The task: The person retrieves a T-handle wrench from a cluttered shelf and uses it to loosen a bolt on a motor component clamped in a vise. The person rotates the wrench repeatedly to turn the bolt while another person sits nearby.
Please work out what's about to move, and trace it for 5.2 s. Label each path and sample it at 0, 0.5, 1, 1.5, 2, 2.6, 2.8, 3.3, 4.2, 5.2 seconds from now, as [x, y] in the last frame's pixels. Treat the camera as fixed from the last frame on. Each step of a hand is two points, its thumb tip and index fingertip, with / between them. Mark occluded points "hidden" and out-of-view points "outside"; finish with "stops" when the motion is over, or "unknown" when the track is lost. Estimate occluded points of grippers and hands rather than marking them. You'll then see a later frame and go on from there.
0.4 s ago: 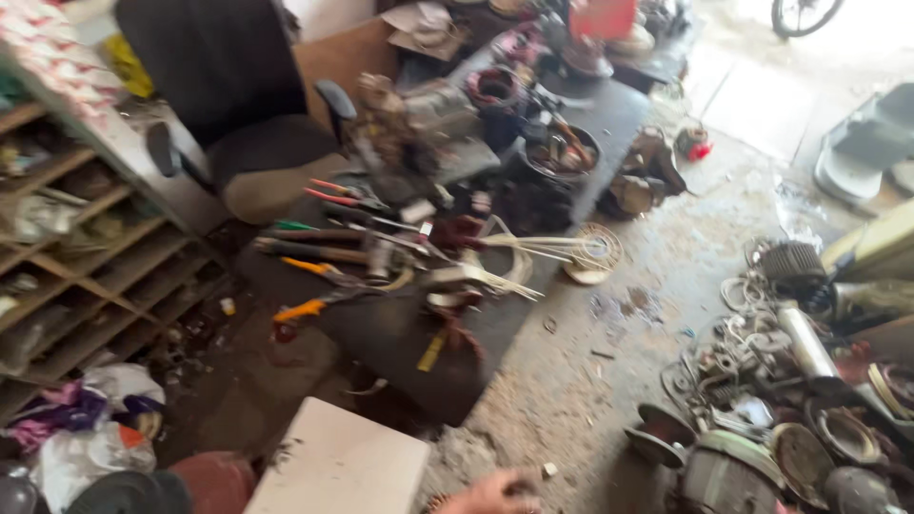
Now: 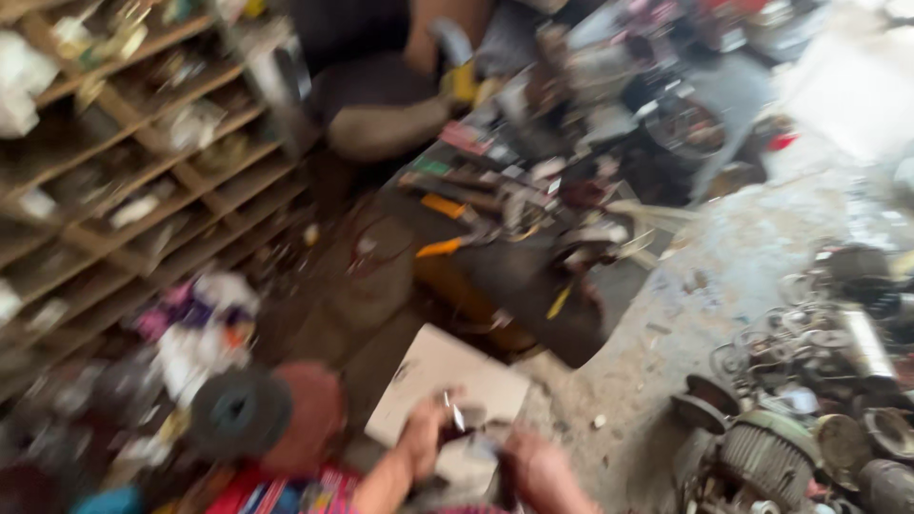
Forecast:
T-handle wrench: [488, 444] [457, 441] [353, 431] [212, 419] [155, 398] [251, 208] [312, 129] [439, 126] [455, 86] [457, 103]
small metal socket: [451, 407] [329, 408] [249, 411] [112, 428] [68, 421] [185, 198] [249, 101] [447, 66] hidden hidden
left hand: [453, 401]/[462, 390] [307, 395]/[323, 383] [219, 403]/[235, 391] [70, 420]/[97, 408] [23, 406]/[40, 393] [166, 183]/[189, 181] [250, 95]/[268, 99] [450, 66]/[460, 73] [511, 88]/[517, 97] [509, 82]/[519, 95]
right hand: [510, 462]/[500, 451] [504, 477]/[496, 448] [393, 457]/[385, 430] [247, 438]/[203, 425] [175, 407]/[145, 392] [281, 217]/[271, 194] [333, 137]/[335, 120] [427, 161]/[449, 146] [409, 71]/[427, 66] [413, 113]/[424, 126]

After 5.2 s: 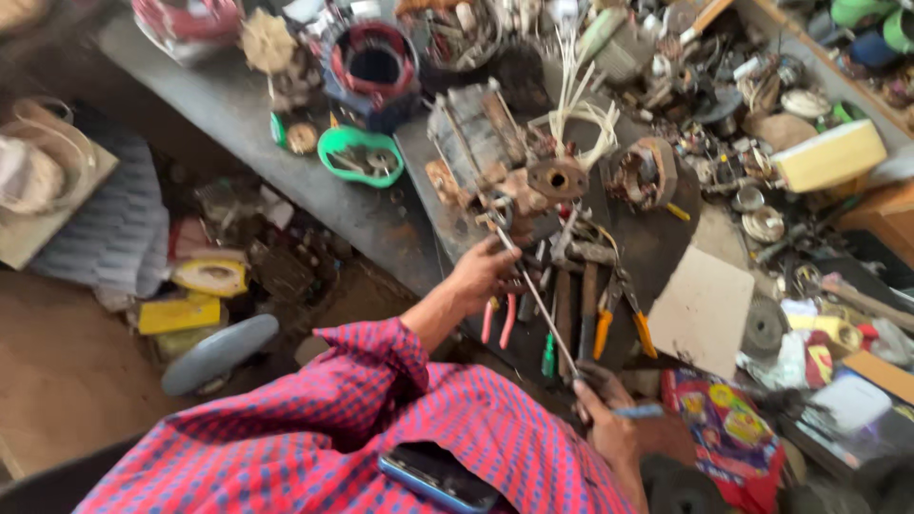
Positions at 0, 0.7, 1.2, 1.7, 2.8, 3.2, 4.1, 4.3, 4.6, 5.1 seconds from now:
left hand: [516, 254]/[525, 239] [519, 253]/[527, 245] [520, 256]/[524, 257] [520, 259]/[531, 259] stops
right hand: [579, 387]/[579, 368] [636, 393]/[617, 382] [608, 423]/[644, 400] [595, 421]/[597, 415] [580, 441]/[606, 405] [607, 425]/[640, 401] [613, 432]/[662, 412] [572, 449]/[595, 397] [576, 436]/[601, 396] [613, 437]/[625, 403]

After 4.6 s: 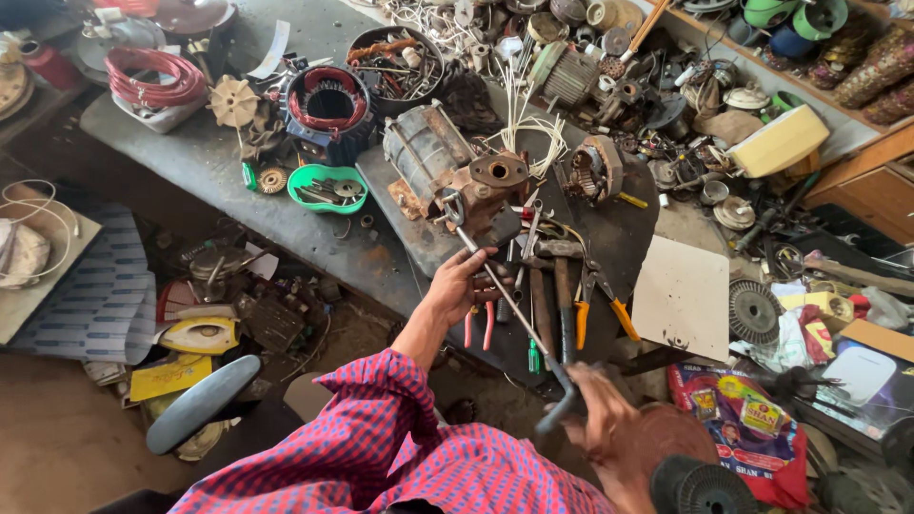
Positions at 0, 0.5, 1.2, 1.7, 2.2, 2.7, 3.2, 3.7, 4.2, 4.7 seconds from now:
left hand: [480, 252]/[493, 249] [487, 255]/[494, 253] [483, 258]/[492, 252] [487, 261]/[497, 255] [488, 259]/[495, 258] [485, 256]/[494, 254] [485, 257]/[494, 255] [485, 255]/[492, 253] [525, 386]/[531, 368] [564, 403]/[578, 379]
right hand: [560, 412]/[576, 367] [593, 405]/[596, 367] [559, 385]/[562, 363] [599, 377]/[569, 389] [547, 419]/[576, 374] [580, 389]/[568, 383] [543, 416]/[566, 375] [605, 397]/[632, 363] [571, 392]/[549, 342] [564, 359]/[567, 341]

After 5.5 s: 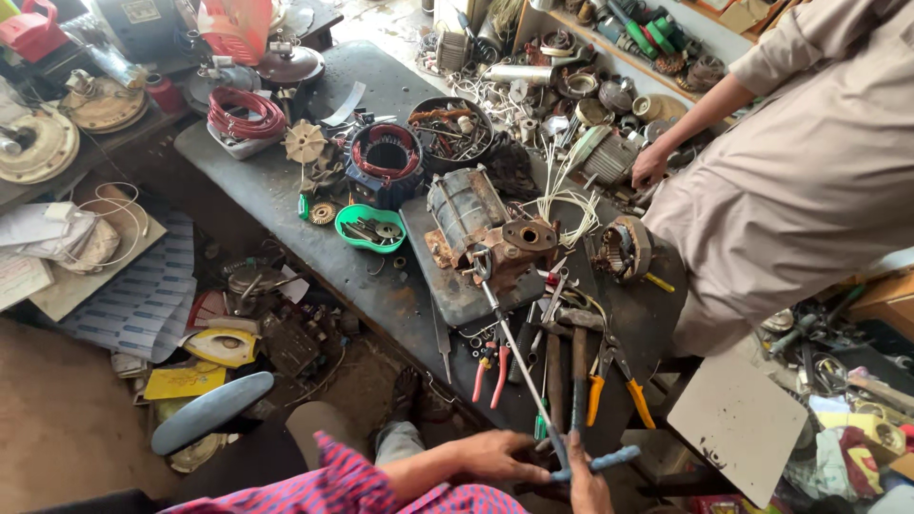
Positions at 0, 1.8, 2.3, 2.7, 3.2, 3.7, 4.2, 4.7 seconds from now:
T-handle wrench: [524, 371] [512, 355] [524, 378] [521, 373] [532, 371] [534, 382] [530, 376] [529, 375]
left hand: [546, 481]/[536, 457] [552, 438]/[551, 431] [544, 487]/[516, 491] [550, 487]/[532, 482] [525, 417]/[520, 424] [508, 319]/[512, 314] [507, 320]/[514, 312] [502, 309]/[509, 305]

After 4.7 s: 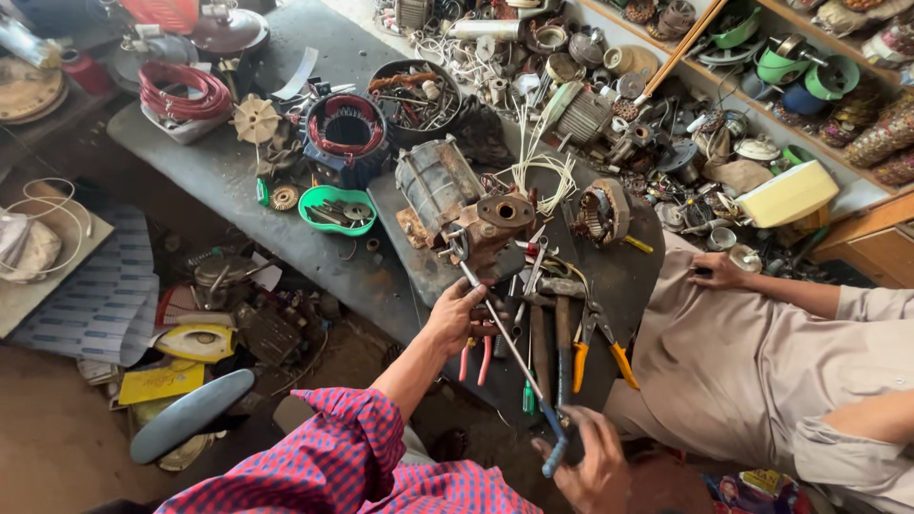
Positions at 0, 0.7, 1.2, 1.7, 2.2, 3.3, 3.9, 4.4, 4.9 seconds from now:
T-handle wrench: [514, 351] [517, 355] [514, 354] [517, 349] [513, 349] [520, 379] [515, 357] [475, 280] [497, 323]
left hand: [482, 285]/[489, 281] [479, 281]/[488, 277] [478, 282]/[488, 275] [480, 282]/[490, 275] [480, 279]/[491, 278] [484, 297]/[494, 287] [478, 287]/[485, 272] [485, 282]/[487, 249] [482, 278]/[479, 253]
right hand: [539, 441]/[566, 408] [580, 440]/[587, 419] [537, 460]/[567, 416] [595, 431]/[558, 433] [589, 421]/[558, 436] [546, 443]/[541, 426] [544, 426]/[549, 400] unknown

